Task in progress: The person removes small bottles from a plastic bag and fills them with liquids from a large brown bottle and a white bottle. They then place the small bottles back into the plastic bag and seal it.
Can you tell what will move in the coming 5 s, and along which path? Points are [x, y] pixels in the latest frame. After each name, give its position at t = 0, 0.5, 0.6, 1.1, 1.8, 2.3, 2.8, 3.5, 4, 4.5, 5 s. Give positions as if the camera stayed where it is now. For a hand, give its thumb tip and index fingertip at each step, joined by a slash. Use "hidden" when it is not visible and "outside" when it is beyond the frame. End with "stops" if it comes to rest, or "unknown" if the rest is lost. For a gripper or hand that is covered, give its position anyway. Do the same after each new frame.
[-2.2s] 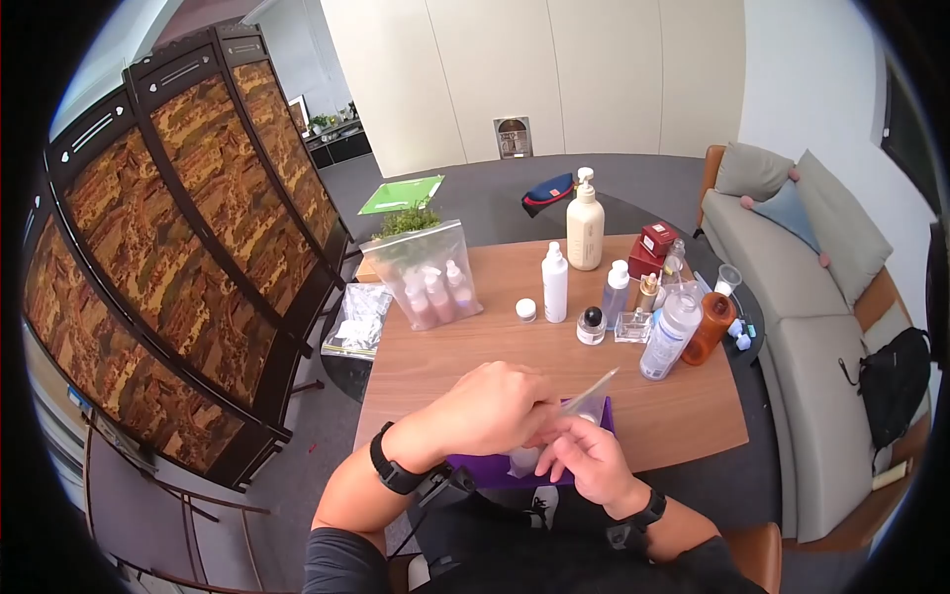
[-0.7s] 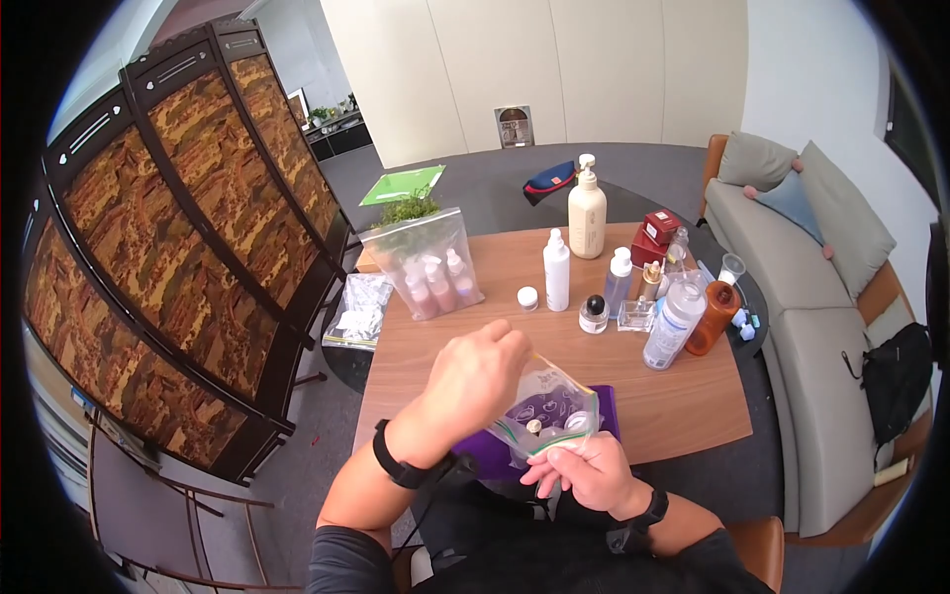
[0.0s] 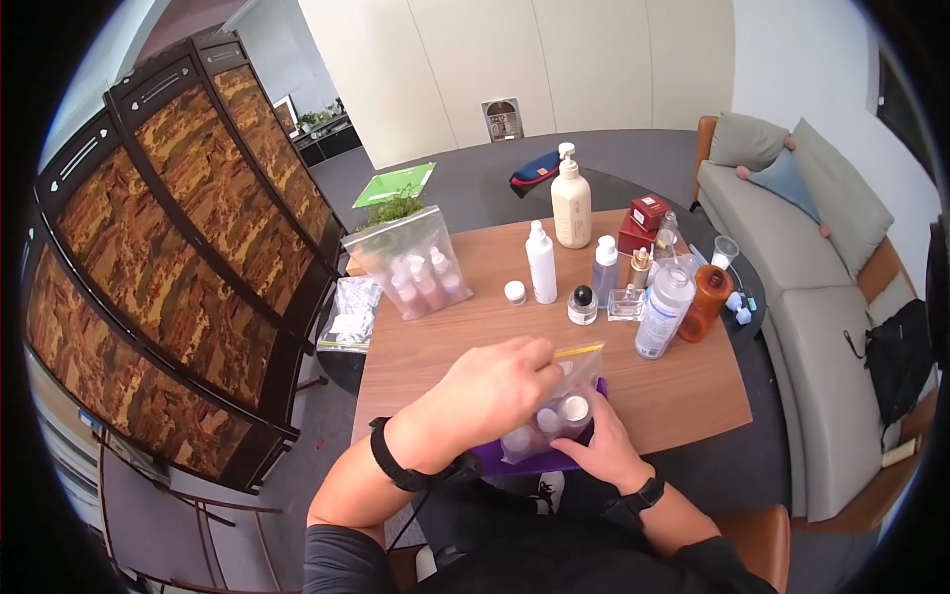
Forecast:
clear zip bag with green and yellow seal: [552, 408] [545, 416] [547, 417] [553, 414] [535, 410] [533, 408] [548, 413] [556, 418] [553, 414] [540, 407] [540, 409]
pink jar with metallic lid: [573, 414] [574, 412] [574, 413] [577, 415] [571, 419] [570, 414] [572, 413] [559, 398] [548, 385] [535, 312] [569, 342]
left hand: [546, 386]/[549, 377] [539, 410]/[543, 395] [558, 418]/[555, 405] [554, 411]/[552, 395] [585, 347]/[583, 325] [579, 315]/[575, 297] [526, 408]/[535, 399] [557, 420]/[553, 400] [546, 404]/[547, 372] [522, 320]/[519, 297] [558, 349]/[553, 327]
right hand: [555, 440]/[583, 380] [563, 434]/[584, 382] [563, 433]/[585, 382] [565, 433]/[582, 387] [564, 436]/[577, 398] [561, 434]/[583, 385] [564, 435]/[590, 380] [561, 435]/[586, 380] [561, 435]/[583, 382] [563, 440]/[579, 409] [560, 440]/[577, 412]

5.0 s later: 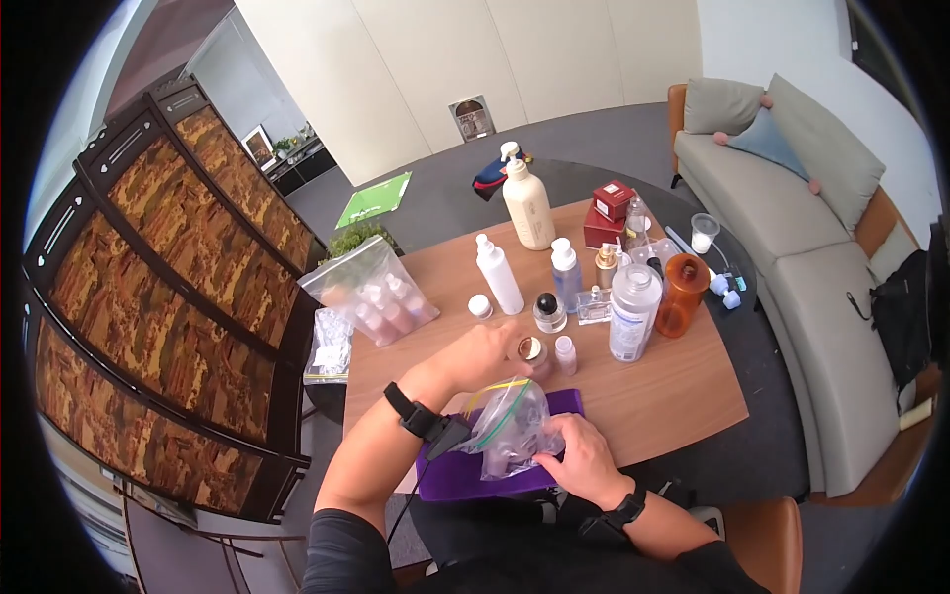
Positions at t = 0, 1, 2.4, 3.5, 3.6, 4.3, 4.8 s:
clear zip bag with green and yellow seal: [511, 429] [520, 433] [499, 433] [515, 443] [519, 441] [510, 435] [501, 446]
small frosted pink bottle: hidden hidden [419, 360] [495, 364] stops
tiny vial with gold cap: hidden hidden hidden hidden hidden [450, 423] [468, 371]
left hand: [523, 365]/[516, 342] [508, 417]/[511, 406] [432, 381]/[415, 349] [498, 444]/[510, 437] [502, 441]/[508, 433] [467, 435]/[466, 404] [481, 377]/[472, 357]
right hand: [536, 458]/[549, 429] [539, 457]/[550, 432] [538, 458]/[545, 430] [534, 461]/[545, 436] [535, 462]/[546, 437] [535, 461]/[548, 436] [533, 473]/[553, 452]

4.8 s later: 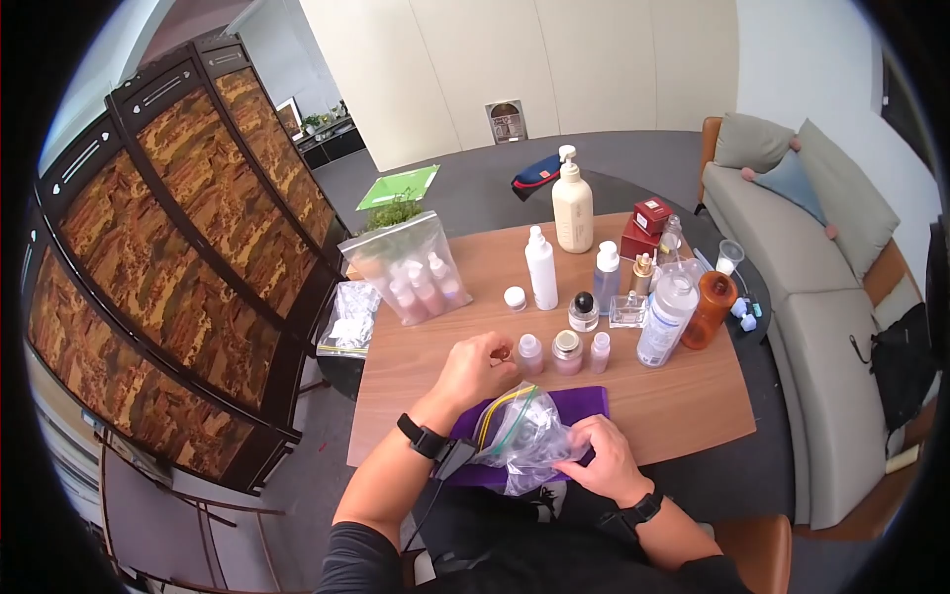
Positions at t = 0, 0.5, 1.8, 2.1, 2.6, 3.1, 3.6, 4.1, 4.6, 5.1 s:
clear zip bag with green and yellow seal: [522, 437] [527, 429] [298, 360] [330, 316] [355, 313] stops
frosted zip bag: [410, 269] [410, 269] [410, 269] [410, 269] [410, 269] [418, 270] [389, 308] [525, 405] [548, 423] [553, 432]
small pink pump bottle: [426, 291] [426, 291] [426, 291] [426, 291] [426, 291] [426, 291] [396, 340] [515, 426] hidden hidden
small pink spray bottle: [447, 279] [447, 279] [447, 279] [447, 279] [447, 279] [447, 279] [424, 331] [550, 416] hidden hidden
small pink bottle with white cap: [407, 298] [407, 298] [407, 298] [407, 298] [407, 298] [407, 298] [370, 351] [483, 440] hidden hidden
left hand: [513, 366]/[506, 345] [482, 375]/[467, 340] [288, 403]/[283, 403] [331, 348]/[328, 346] [344, 338]/[322, 328] [389, 245]/[377, 217] [341, 270]/[333, 272] [477, 389]/[457, 392] [488, 444]/[490, 436] [506, 481]/[475, 453]
right hand: [554, 465]/[578, 444] [553, 461]/[581, 440] [583, 452]/[589, 450] [605, 437]/[609, 439] [606, 440]/[610, 442] [600, 442]/[606, 443] [603, 443]/[608, 443] [541, 493]/[536, 487] [506, 457]/[492, 464] [515, 455]/[497, 464]

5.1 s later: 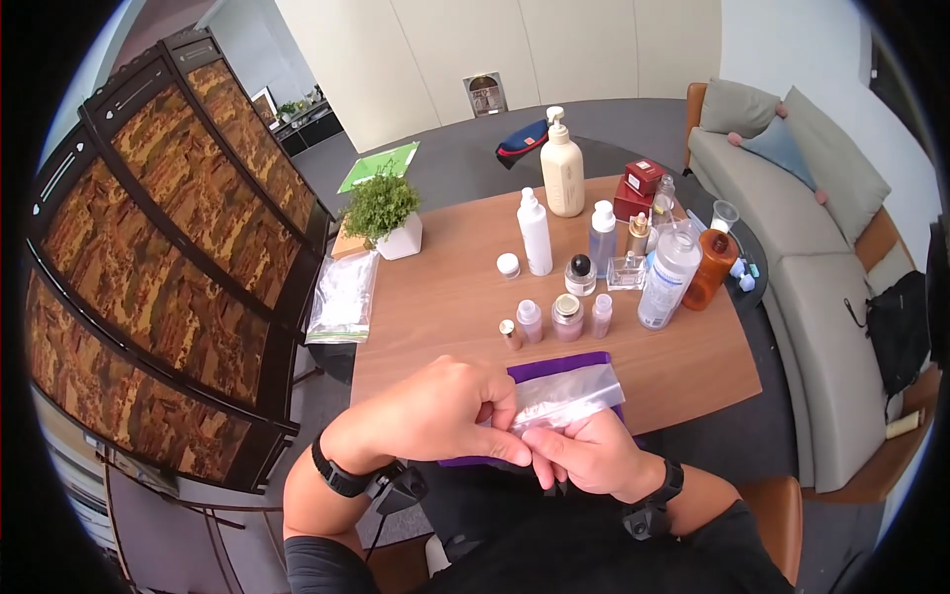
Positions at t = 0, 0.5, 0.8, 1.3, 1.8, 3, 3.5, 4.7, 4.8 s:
frosted zip bag: [561, 401] [563, 389] [530, 402] [549, 403] [527, 412] [515, 390] [532, 395] [527, 383] [527, 384]
left hand: [520, 458]/[484, 429] [532, 436]/[513, 417] [502, 382]/[493, 370] [519, 447]/[535, 416] [525, 413]/[538, 394] [457, 318]/[449, 294] [517, 396]/[536, 385] [429, 338]/[430, 326] [434, 334]/[436, 317]
right hand: [527, 428]/[508, 440] [522, 421]/[505, 426] [520, 440]/[504, 446] [517, 456]/[498, 450] [557, 448]/[596, 383] [563, 417]/[579, 362] [562, 417]/[576, 362] [559, 419]/[570, 384] [559, 419]/[569, 385]

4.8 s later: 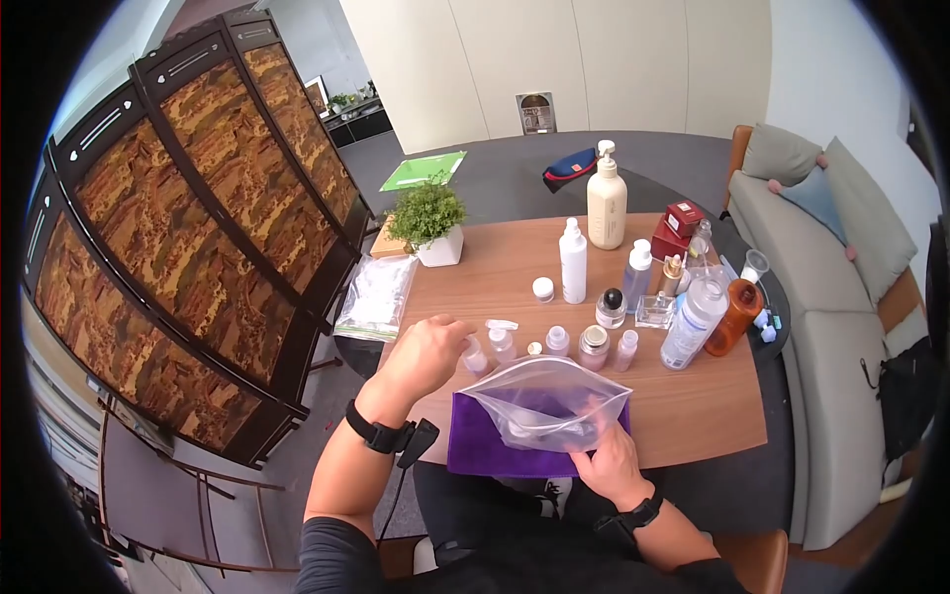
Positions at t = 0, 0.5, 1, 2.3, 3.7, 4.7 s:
frosted zip bag: [545, 405] [566, 411] [539, 426] [538, 422] [364, 294] [376, 282]
small pink bottle with white cap: [580, 432] hidden hidden [444, 356] stops
left hand: [464, 346]/[468, 330] [530, 420]/[558, 406] [514, 422]/[523, 421] [442, 368]/[440, 339] [351, 317]/[347, 316] [403, 373]/[397, 363]
right hand: [571, 444]/[586, 413] [567, 448]/[584, 407] [568, 447]/[586, 398] [570, 448]/[583, 405] [568, 447]/[571, 426] [562, 449]/[566, 431]

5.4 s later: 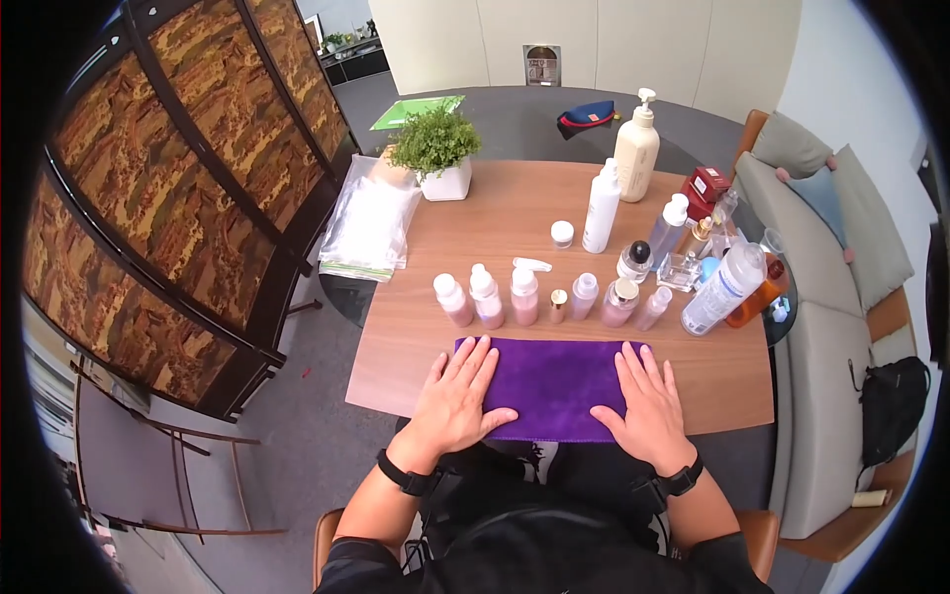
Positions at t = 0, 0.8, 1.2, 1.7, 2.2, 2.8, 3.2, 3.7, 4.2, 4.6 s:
small pink bottle with white cap: [453, 300] [453, 300] [453, 300] [453, 300] [453, 300] [453, 300] [453, 300] [453, 300] [445, 307] [492, 436]
large brown bottle: [758, 293] [758, 293] [758, 293] [758, 293] [762, 289] [655, 381] [571, 370] [566, 370] [553, 370] [550, 374]
left hand: [514, 412]/[492, 350] [515, 415]/[489, 356] [515, 413]/[488, 355] [513, 417]/[489, 359] [512, 413]/[487, 357] [514, 414]/[491, 358] [497, 400]/[479, 357] [481, 333]/[460, 314] [445, 300]/[435, 271] [490, 441]/[496, 412]
right hand: [591, 413]/[622, 357] [590, 416]/[620, 360] [588, 418]/[617, 362] [696, 356]/[729, 329] [732, 300]/[756, 276] [620, 412]/[650, 362] [544, 407]/[575, 354] [545, 410]/[569, 355] [536, 415]/[574, 341] [542, 489]/[573, 427]

